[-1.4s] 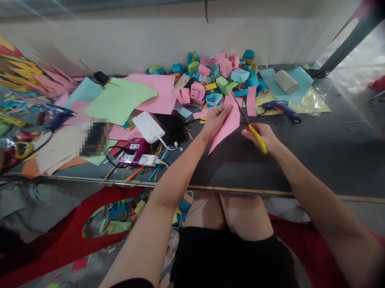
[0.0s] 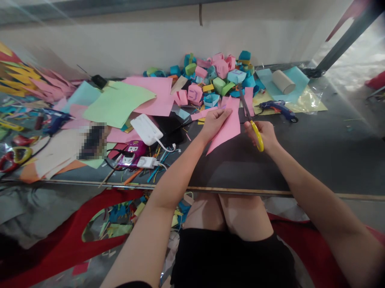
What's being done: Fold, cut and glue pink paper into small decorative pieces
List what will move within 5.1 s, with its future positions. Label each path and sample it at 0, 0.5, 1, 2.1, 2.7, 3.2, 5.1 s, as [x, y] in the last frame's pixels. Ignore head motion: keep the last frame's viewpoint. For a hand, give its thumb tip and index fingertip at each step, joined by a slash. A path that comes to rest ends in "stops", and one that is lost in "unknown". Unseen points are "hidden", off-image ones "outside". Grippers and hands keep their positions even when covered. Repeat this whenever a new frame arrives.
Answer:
pink paper triangle: [227, 126] [231, 131] [228, 122] [221, 118] [221, 118] [221, 119] [226, 122]
yellow and red handled scissors: [251, 122] [247, 124] [252, 117] [244, 127] [244, 127] [244, 128] hidden
left hand: [235, 106]/[223, 120] [235, 106]/[227, 117] [224, 100]/[219, 111] [215, 97]/[213, 106] [214, 98]/[212, 105] [213, 97]/[212, 105] [221, 99]/[219, 109]
right hand: [240, 122]/[247, 133] [234, 131]/[247, 132] [242, 124]/[246, 128] [236, 133]/[246, 142] stops

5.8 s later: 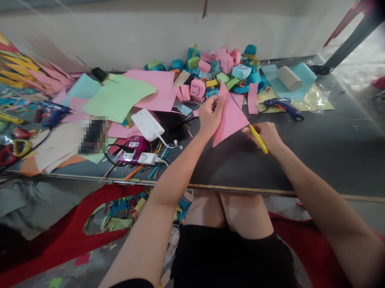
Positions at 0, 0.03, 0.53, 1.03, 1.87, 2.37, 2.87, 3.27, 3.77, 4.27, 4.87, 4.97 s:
yellow and red handled scissors: [250, 126] [250, 126] [253, 121] [251, 124] [249, 126] [249, 125] [249, 125] [249, 125] [250, 124] [259, 122] [263, 118] [264, 119]
left hand: [226, 95]/[222, 105] [225, 95]/[222, 105] [224, 94]/[223, 103] [232, 98]/[224, 112] [232, 99]/[226, 112] [234, 98]/[227, 112] [233, 98]/[226, 113] [232, 98]/[227, 113] [230, 98]/[226, 110] [231, 103]/[227, 113] [242, 120]/[226, 123] [239, 118]/[229, 121]
right hand: [237, 129]/[251, 139] [237, 129]/[251, 139] [242, 122]/[252, 135] [242, 129]/[249, 137] [237, 130]/[248, 138] unknown

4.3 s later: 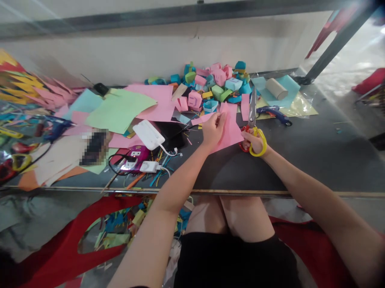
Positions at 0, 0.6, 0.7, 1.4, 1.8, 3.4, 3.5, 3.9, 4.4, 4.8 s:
pink paper triangle: [229, 132] [229, 126] [228, 125] [227, 121] [227, 122] [217, 109] stops
left hand: [226, 112]/[223, 121] [237, 127]/[223, 130] [234, 125]/[225, 128] [231, 123]/[219, 125] [232, 128]/[220, 130] [223, 114]/[216, 114] stops
right hand: [241, 130]/[248, 139] [240, 127]/[246, 132] [241, 127]/[246, 132] [238, 127]/[242, 132] [238, 127]/[243, 133] [242, 137]/[252, 141] [242, 137]/[252, 141] [249, 136]/[253, 140] stops

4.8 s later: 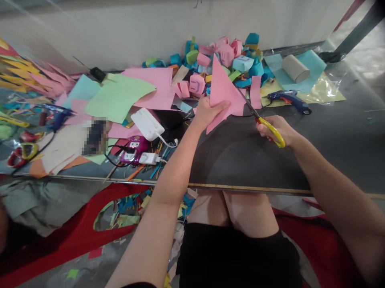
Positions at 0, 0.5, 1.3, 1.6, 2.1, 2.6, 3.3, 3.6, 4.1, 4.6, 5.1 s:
pink paper triangle: [224, 94] [224, 94] [223, 93] [224, 93] [223, 96] [238, 110] [249, 113] [233, 96] [241, 139] [243, 141] [238, 140]
yellow and red handled scissors: [257, 117] [258, 118] [258, 118] [258, 118] [272, 107] [270, 110] [296, 108] [288, 107] [281, 111] [272, 113] [268, 115]
left hand: [230, 102]/[222, 103] [230, 102]/[222, 104] [231, 100]/[223, 104] [232, 100]/[222, 104] [232, 101]/[224, 104] [242, 112]/[233, 117] [247, 136]/[240, 136] [244, 114]/[238, 118] [250, 121]/[253, 125] [248, 113]/[240, 122] [239, 106]/[238, 109]
right hand: [255, 125]/[262, 133] [252, 126]/[264, 133] [247, 123]/[262, 133] [248, 121]/[260, 133] [262, 108]/[262, 123] [265, 113]/[257, 119] [272, 104]/[269, 116] [278, 102]/[264, 116] [257, 115]/[257, 119] [249, 124]/[254, 126] [246, 128]/[253, 131]

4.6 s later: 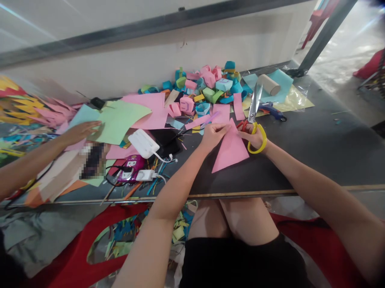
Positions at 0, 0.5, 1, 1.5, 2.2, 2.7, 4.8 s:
pink paper triangle: [231, 150] [227, 149] [226, 150] [223, 141] [218, 129] stops
yellow and red handled scissors: [251, 123] [248, 126] [247, 126] [248, 119] [240, 130] [239, 130] hidden
left hand: [231, 125]/[226, 133] [224, 120]/[223, 122] [222, 116]/[219, 124] unknown
right hand: [233, 134]/[239, 136] [231, 138]/[239, 140] [230, 139]/[238, 141] [237, 125]/[247, 131] [236, 135]/[245, 141] [233, 135]/[245, 141] unknown

